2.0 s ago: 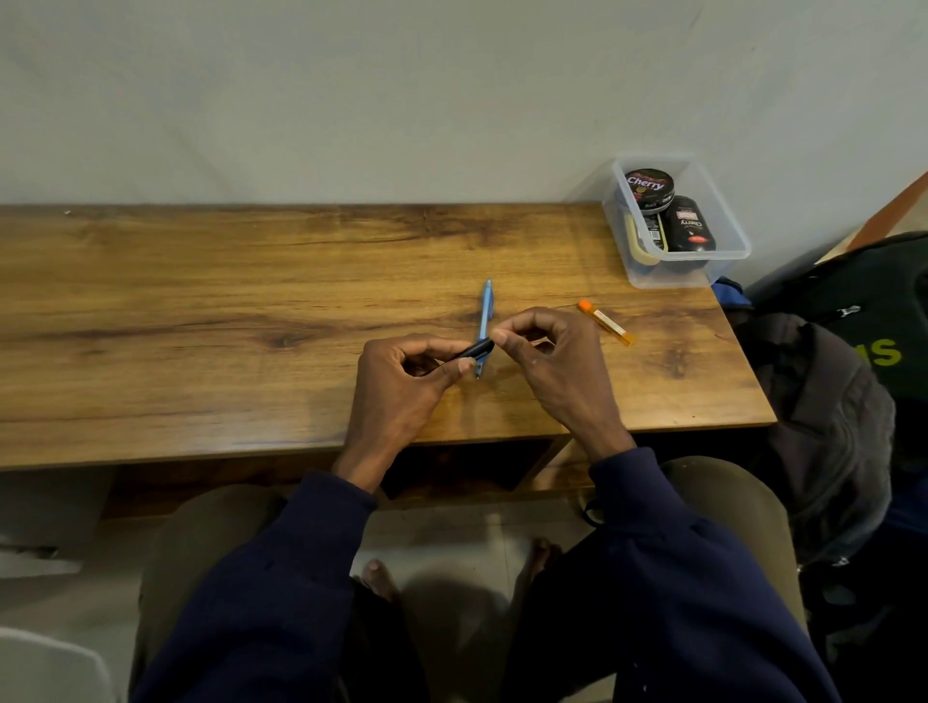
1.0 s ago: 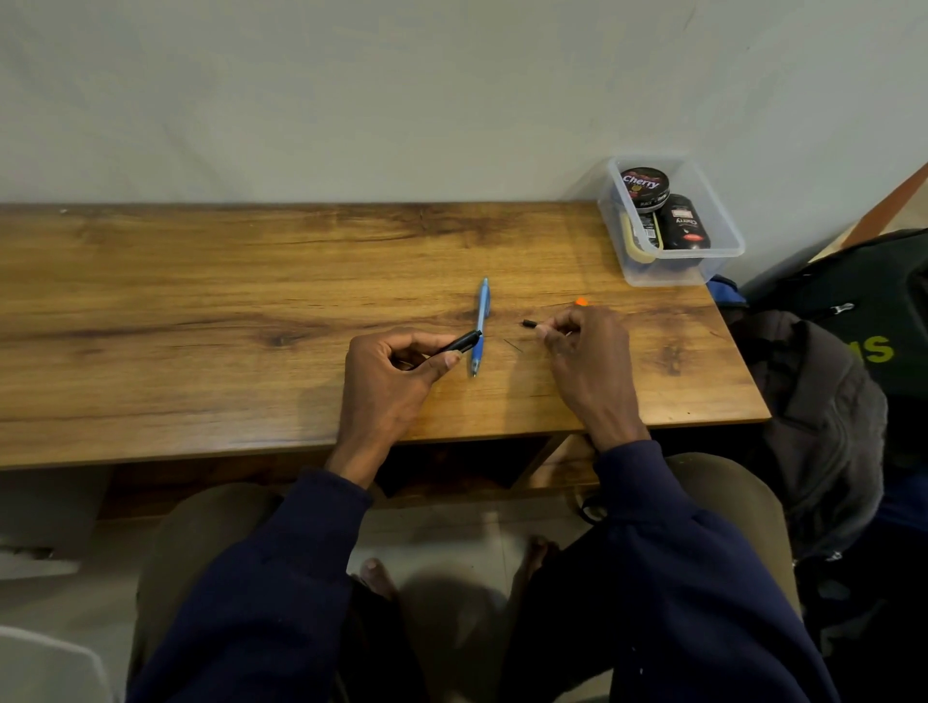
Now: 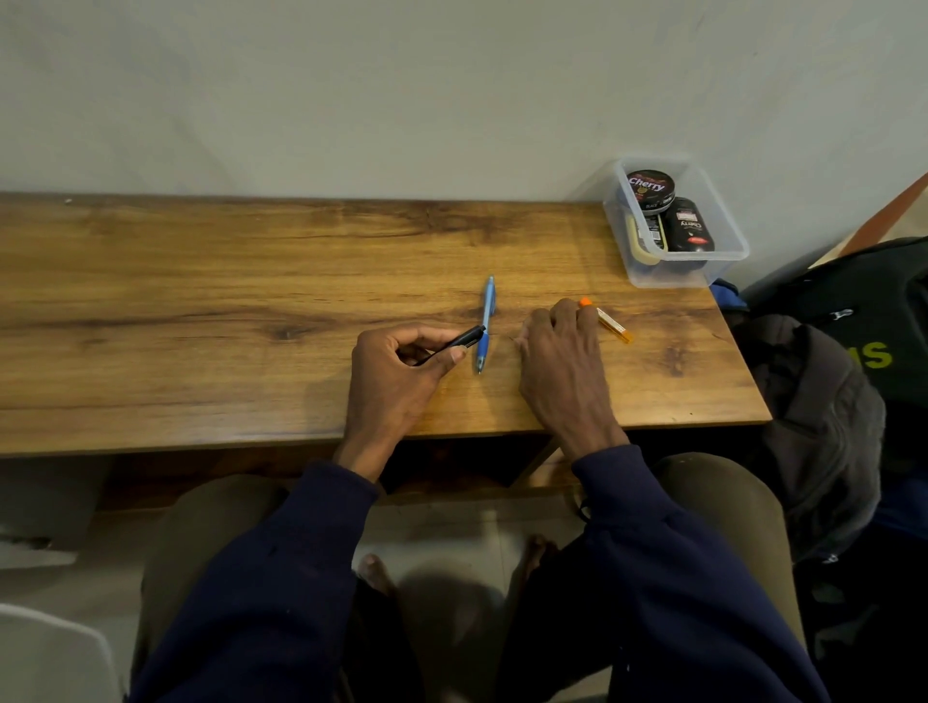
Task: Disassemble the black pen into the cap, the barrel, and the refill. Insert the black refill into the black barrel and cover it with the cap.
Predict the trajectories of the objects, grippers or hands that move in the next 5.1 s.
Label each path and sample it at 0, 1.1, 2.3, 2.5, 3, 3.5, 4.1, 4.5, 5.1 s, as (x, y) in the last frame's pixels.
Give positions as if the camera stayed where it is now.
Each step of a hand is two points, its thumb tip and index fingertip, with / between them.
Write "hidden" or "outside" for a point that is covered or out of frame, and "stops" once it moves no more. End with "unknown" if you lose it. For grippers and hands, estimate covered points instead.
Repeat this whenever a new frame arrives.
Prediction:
black pen: (452, 344) (453, 343) (450, 350) (449, 350) (438, 396) (443, 425) (437, 415) (447, 414) (462, 418)
left hand: (459, 350)/(457, 329) (461, 349)/(458, 328) (457, 357)/(454, 338) (456, 356)/(451, 337) (444, 405)/(436, 382) (448, 437)/(437, 415) (442, 429)/(431, 408) (451, 428)/(445, 406) (462, 435)/(456, 409)
right hand: (533, 337)/(537, 327) (536, 344)/(539, 331) (508, 410)/(503, 383) (490, 435)/(494, 395) (490, 432)/(492, 427) (491, 432)/(495, 429) (501, 405)/(507, 398) (507, 383)/(506, 363) (507, 387)/(507, 369)

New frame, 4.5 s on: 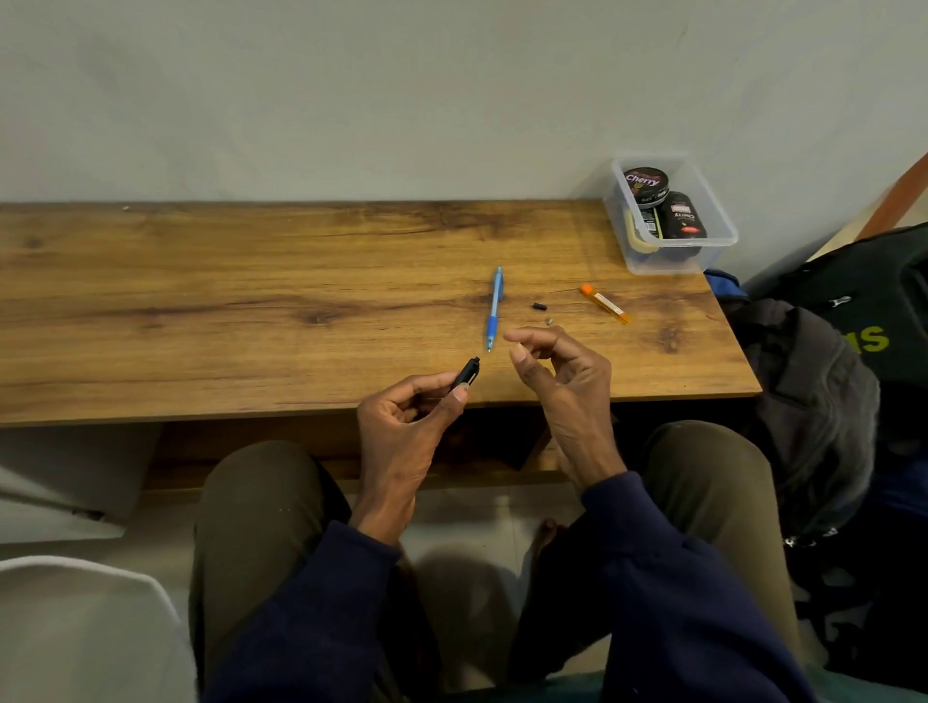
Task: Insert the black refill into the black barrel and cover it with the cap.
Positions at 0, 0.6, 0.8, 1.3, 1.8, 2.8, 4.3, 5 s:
tiny metallic eraser plug: (550, 320) (550, 320) (550, 320) (550, 320) (550, 320) (548, 321) (496, 354) hidden
right hand: (512, 352)/(511, 335) (511, 353)/(512, 339) (511, 354)/(510, 340) (504, 359)/(504, 346) (500, 359)/(493, 352) (548, 319)/(552, 316) (502, 354)/(501, 343) (502, 361)/(496, 346)

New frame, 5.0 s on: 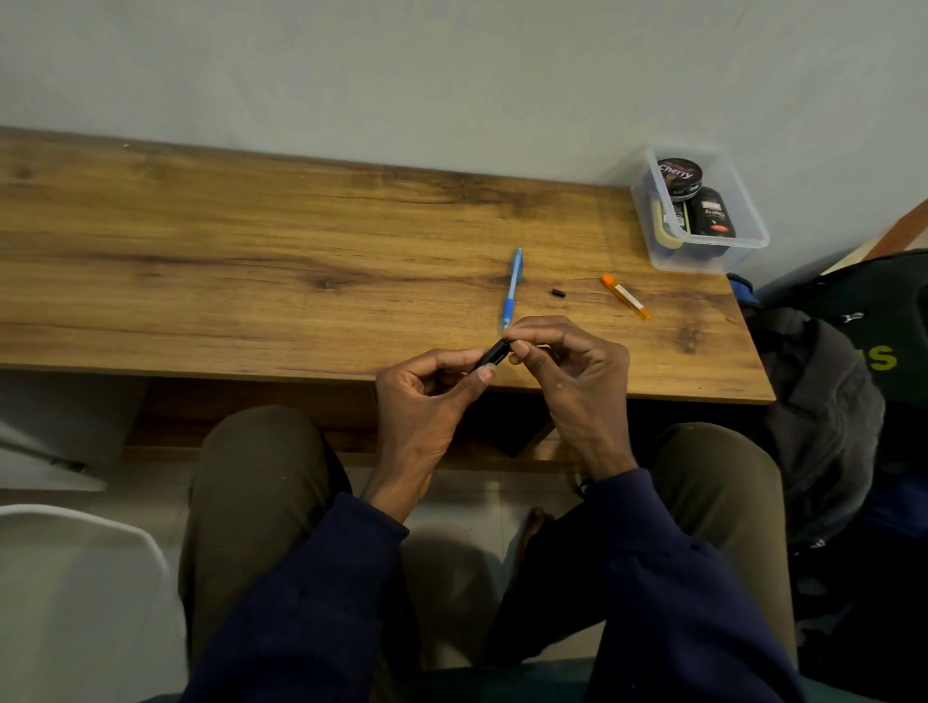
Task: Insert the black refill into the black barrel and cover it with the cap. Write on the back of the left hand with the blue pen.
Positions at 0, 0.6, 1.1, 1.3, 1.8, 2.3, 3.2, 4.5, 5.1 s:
black pen: (489, 359) (490, 359) (488, 353) (487, 354) (491, 359) (493, 361) (512, 351) (459, 283) (462, 279)
small black pen cap: (558, 293) (558, 293) (553, 287) (529, 321) (522, 335) (516, 343) (554, 315) (478, 235) (476, 234)
left hand: (488, 372)/(481, 351) (493, 374)/(483, 349) (488, 369)/(481, 348) (489, 368)/(482, 346) (489, 373)/(482, 351) (490, 377)/(486, 353) (490, 367)/(490, 351) (460, 308)/(455, 310) (468, 300)/(454, 308)
right hand: (521, 346)/(517, 329) (563, 300)/(580, 279) (555, 293)/(558, 286) (536, 330)/(539, 318) (533, 339)/(527, 322) (525, 344)/(516, 331) (545, 324)/(543, 306) (522, 276)/(519, 277) (497, 279)/(528, 272)

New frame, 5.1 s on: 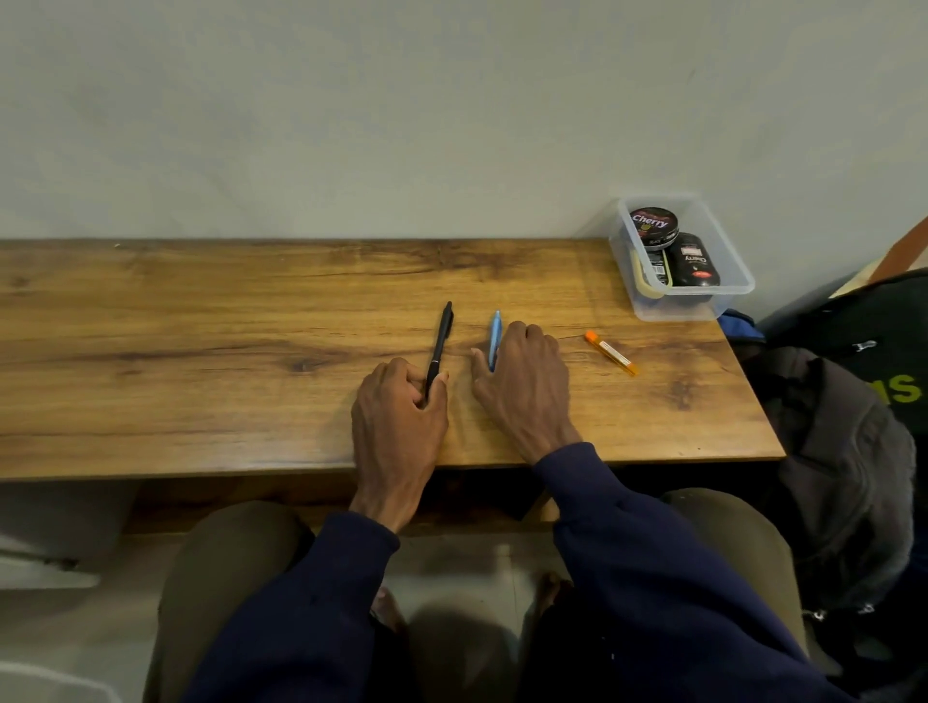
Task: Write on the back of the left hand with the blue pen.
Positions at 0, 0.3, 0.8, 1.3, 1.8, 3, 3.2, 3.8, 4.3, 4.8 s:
blue pen: (494, 345) (493, 343) (505, 307) (554, 327) (567, 337) (562, 339) stops
left hand: (443, 375)/(429, 385) (440, 366)/(436, 362) (468, 379)/(482, 374) (492, 401)/(505, 393) (489, 412)/(512, 396) (485, 418)/(508, 398) stops
right hand: (475, 348)/(508, 336) (494, 347)/(499, 354) (501, 324)/(491, 293) (603, 265)/(570, 341) (617, 276)/(591, 344) (609, 273)/(586, 346) (611, 273)/(588, 345) (611, 275)/(591, 346) (616, 272)/(589, 347) (608, 278)/(592, 349)

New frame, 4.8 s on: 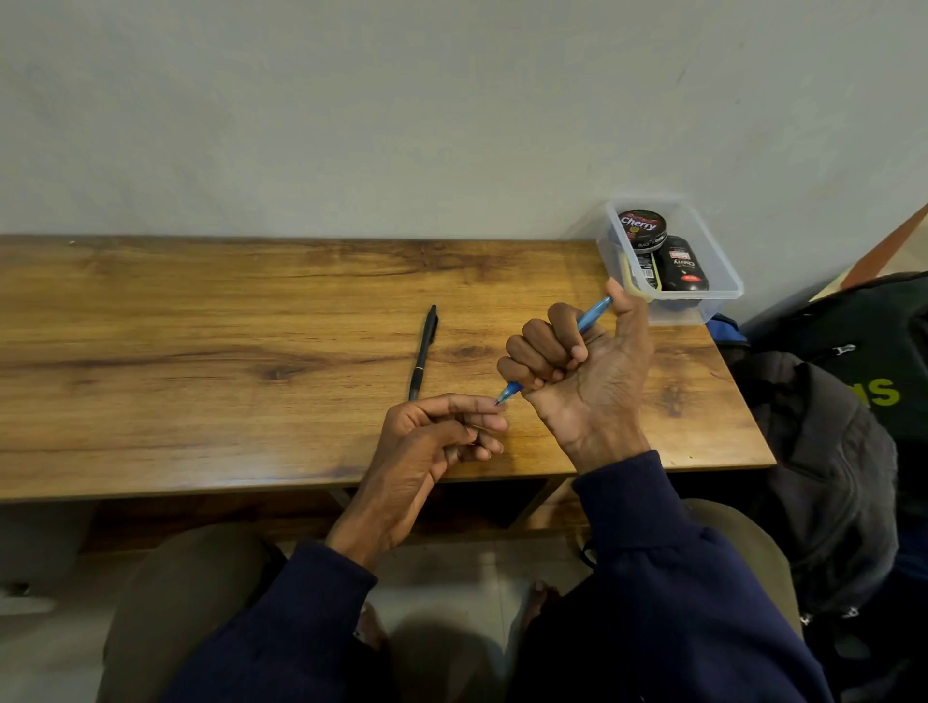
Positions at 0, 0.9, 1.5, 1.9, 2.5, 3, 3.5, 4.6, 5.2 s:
right hand: (602, 281)/(585, 356) (604, 282)/(584, 357) (603, 285)/(585, 356) (611, 283)/(583, 356) (607, 286)/(582, 355) (612, 285)/(579, 353) (596, 277)/(552, 335) (605, 293)/(582, 357) (613, 286)/(575, 351)

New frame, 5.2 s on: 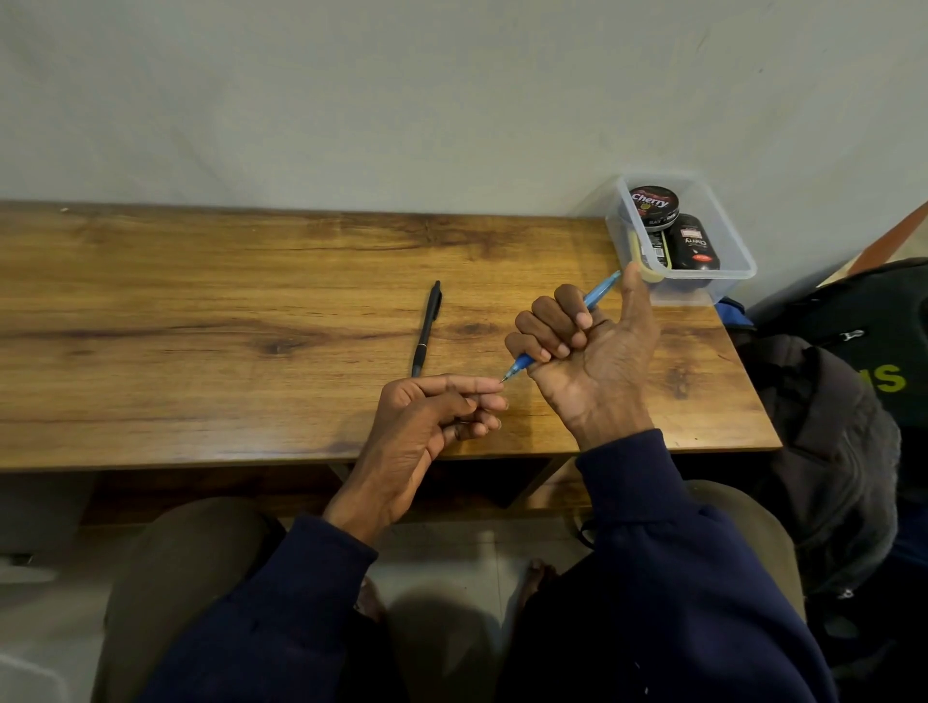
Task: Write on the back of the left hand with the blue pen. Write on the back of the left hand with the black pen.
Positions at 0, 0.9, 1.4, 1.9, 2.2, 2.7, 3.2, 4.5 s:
black pen: (426, 332) (426, 332) (424, 333) (435, 321) (474, 302) (533, 308) (537, 319) (541, 322)
blue pen: (561, 326) (497, 316) (494, 354) (491, 371) stops
small black pen cap: (438, 283) (438, 283) (437, 285) (466, 266) (498, 233) (579, 240) (589, 261) (596, 264)
left hand: (468, 402)/(495, 388) (427, 366)/(436, 361) (426, 362)/(404, 343) (422, 350)/(417, 344) (452, 361)/(453, 350) (442, 344)/(478, 380) stops
right hand: (625, 261)/(584, 328) (515, 302)/(496, 300) (492, 322)/(508, 314) (498, 310)/(506, 314) (535, 247)/(474, 272) (582, 224)/(552, 305) (578, 243)/(566, 313) (585, 250)/(574, 314)

